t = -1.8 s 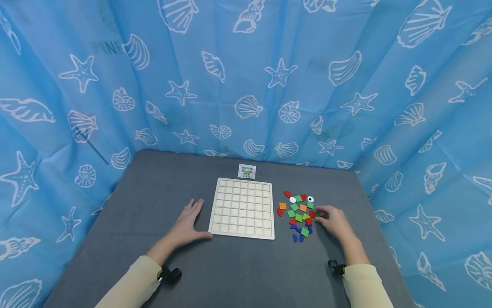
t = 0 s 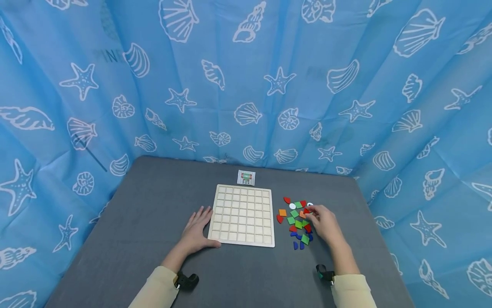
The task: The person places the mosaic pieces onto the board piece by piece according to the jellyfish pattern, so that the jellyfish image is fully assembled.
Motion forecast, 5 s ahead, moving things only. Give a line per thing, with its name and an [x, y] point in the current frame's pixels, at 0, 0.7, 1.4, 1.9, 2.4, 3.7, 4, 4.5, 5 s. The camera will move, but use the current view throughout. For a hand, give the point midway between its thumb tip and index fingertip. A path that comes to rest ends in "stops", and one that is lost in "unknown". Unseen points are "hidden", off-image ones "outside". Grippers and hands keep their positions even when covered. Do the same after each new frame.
red quarter-circle tile: [307, 210] [290, 203] [273, 199] [265, 197] [259, 198] stops
right hand: [311, 213] [293, 205] [277, 199] [267, 198] [261, 200] [279, 200] [293, 205] [312, 211] [316, 213]

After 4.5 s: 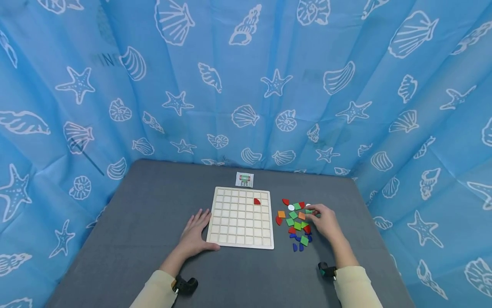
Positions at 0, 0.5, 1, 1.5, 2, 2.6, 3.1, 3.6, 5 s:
green square tile: [309, 212] [309, 213] [312, 216] [306, 211] [292, 206] [274, 200] [262, 199] [252, 199] [250, 201]
right hand: [310, 213] [314, 215] [316, 216] [310, 213] [295, 207] [278, 202] [266, 199] [256, 199] [260, 199]

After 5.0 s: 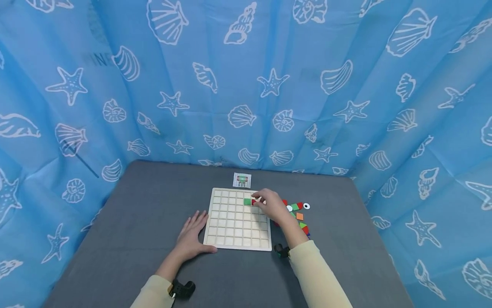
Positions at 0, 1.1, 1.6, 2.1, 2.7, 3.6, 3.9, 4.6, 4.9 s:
lime green square tile: [296, 227] [296, 227] [296, 226] [296, 223] [290, 214] [265, 204] [258, 201] [242, 200] [240, 201]
right hand: [258, 200] [302, 220] [301, 228] [301, 226] [293, 215] [269, 205] [262, 202] [246, 200] [244, 202]

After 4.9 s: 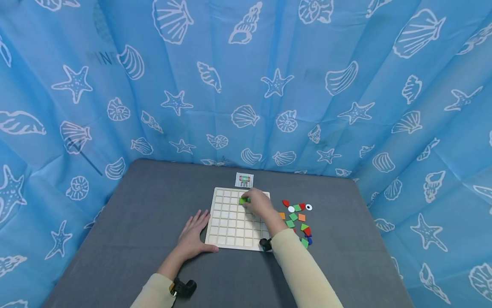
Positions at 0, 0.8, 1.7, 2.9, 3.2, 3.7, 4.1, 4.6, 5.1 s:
green square tile: [290, 223] [290, 223] [290, 223] [290, 223] [289, 222] [289, 222] [287, 217] [277, 207] [265, 201]
right hand: [246, 202] [248, 201] [269, 206] [295, 223] [293, 223] [295, 224] [291, 218] [283, 209] [269, 203]

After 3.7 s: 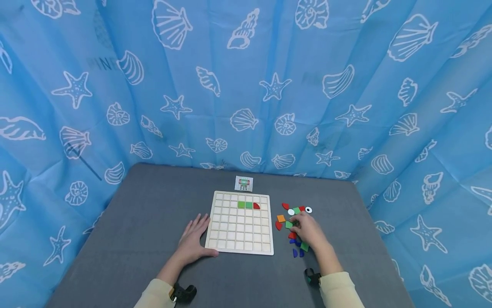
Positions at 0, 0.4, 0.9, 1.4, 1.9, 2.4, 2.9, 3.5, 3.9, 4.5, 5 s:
green square tile: [289, 225] [286, 219] [277, 210] [264, 204] [246, 200] [236, 203] stops
right hand: [295, 226] [291, 221] [282, 212] [268, 205] [251, 201] [241, 204] [238, 205] [239, 202] [246, 201] [268, 203] [288, 203]

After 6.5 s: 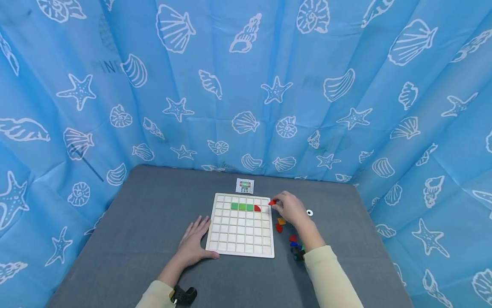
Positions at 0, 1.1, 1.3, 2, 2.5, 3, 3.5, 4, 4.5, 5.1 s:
red quarter-circle tile: [273, 203] [241, 202] [236, 202] [227, 205] stops
orange square tile: [281, 222] [281, 222] [281, 222] [281, 222] [281, 222] [281, 222] [281, 222] [281, 222] [282, 221] [275, 213]
right hand: [277, 204] [244, 204] [241, 203] [230, 206] [234, 201] [244, 204] [264, 205] [283, 218] [286, 221] [278, 214]

